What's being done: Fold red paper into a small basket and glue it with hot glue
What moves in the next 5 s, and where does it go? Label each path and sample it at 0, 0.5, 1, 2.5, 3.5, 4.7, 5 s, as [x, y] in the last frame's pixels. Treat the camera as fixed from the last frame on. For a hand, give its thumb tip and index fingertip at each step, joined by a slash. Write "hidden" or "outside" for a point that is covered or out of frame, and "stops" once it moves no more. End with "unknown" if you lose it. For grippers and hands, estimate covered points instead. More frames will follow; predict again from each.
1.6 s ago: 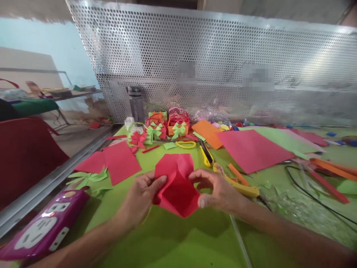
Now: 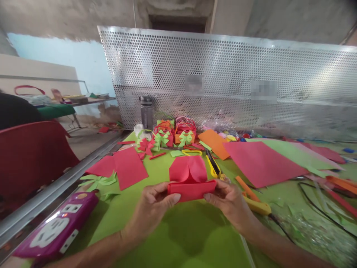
folded red paper basket: [190, 180] [187, 181] [187, 182] [189, 185] [188, 185] [190, 187] [190, 188]
left hand: [182, 195]/[184, 191] [180, 194]/[182, 184] [176, 193]/[177, 182] [181, 194]/[177, 195] [179, 193]/[166, 187] [185, 195]/[186, 184] [183, 194]/[186, 179]
right hand: [203, 198]/[203, 190] [204, 196]/[204, 193] [205, 194]/[207, 187] [204, 197]/[206, 197] [203, 196]/[206, 196] [202, 196]/[204, 193] unknown

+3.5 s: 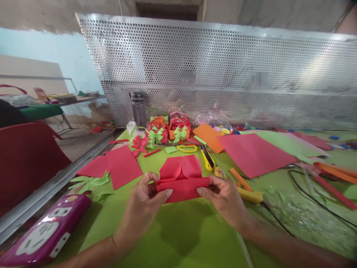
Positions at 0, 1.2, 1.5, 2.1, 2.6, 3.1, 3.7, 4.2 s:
folded red paper basket: [182, 180] [184, 183] [184, 183] [183, 183] [184, 183] [187, 181] [187, 180] [189, 178]
left hand: [172, 189]/[159, 184] [178, 191]/[180, 180] [177, 190]/[179, 175] [173, 189]/[173, 179] [179, 192]/[177, 187] [177, 193]/[179, 199] [178, 190]/[179, 200] [172, 189]/[164, 182]

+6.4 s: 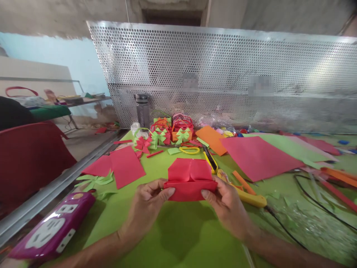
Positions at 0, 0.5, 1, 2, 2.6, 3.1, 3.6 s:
folded red paper basket: [190, 181] [192, 179] [192, 180] [188, 183] [189, 196] [183, 197] [183, 196]
left hand: [175, 189]/[174, 193] [177, 191]/[176, 196] [176, 190]/[171, 200] [179, 192]/[179, 187] [189, 202]/[191, 196] [186, 199]/[188, 191] [184, 198]/[185, 196]
right hand: [202, 189]/[201, 185] [205, 186]/[205, 185] [206, 186]/[206, 187] [203, 191]/[201, 184] [195, 200]/[195, 203] [190, 207]/[187, 198] [193, 212]/[193, 190]

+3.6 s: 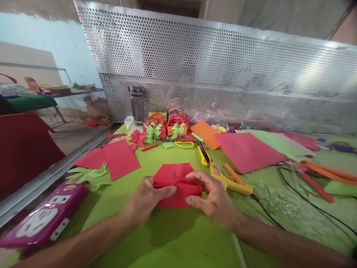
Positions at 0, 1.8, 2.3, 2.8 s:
right hand: [187, 199]/[186, 180] [185, 193]/[182, 191] [187, 191]/[185, 193] [185, 192]/[186, 192]

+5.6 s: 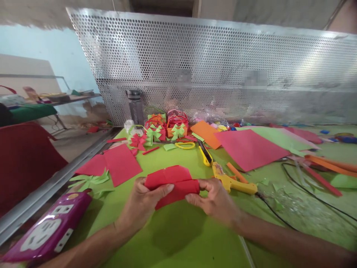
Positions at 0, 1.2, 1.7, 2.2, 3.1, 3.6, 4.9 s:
folded red paper basket: [172, 185] [170, 185] [175, 190] [176, 191] [183, 198] [186, 199] [188, 207]
left hand: [175, 187]/[176, 183] [169, 190]/[170, 188] [177, 194]/[178, 193] [181, 193]/[183, 191] [182, 193]/[182, 193] [176, 188]/[177, 187] [182, 192]/[183, 184]
right hand: [186, 196]/[182, 195] [192, 192]/[189, 188] [184, 198]/[185, 200] [184, 194]/[181, 191] [187, 191]/[189, 195] [195, 189]/[189, 188] [189, 195]/[191, 194]

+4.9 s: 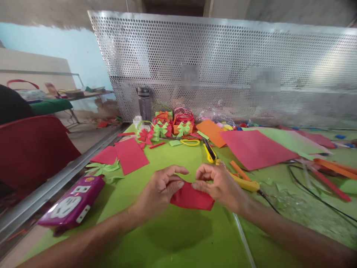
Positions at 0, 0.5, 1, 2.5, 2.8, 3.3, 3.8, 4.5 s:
folded red paper basket: [191, 196] [190, 193] [188, 189] [190, 173] [190, 174] [190, 175] [190, 181] [191, 178]
left hand: [186, 182]/[187, 176] [189, 183]/[187, 181] [186, 180]/[186, 185] [184, 165]/[182, 175] [182, 167]/[181, 175] [181, 167]/[180, 176] [187, 173]/[187, 183] [187, 173]/[191, 178]
right hand: [192, 185]/[195, 185] [195, 182]/[197, 192] [194, 180]/[198, 193] [201, 168]/[203, 174] [200, 167]/[204, 173] [202, 167]/[201, 175] [191, 172]/[194, 180] [197, 171]/[196, 179]

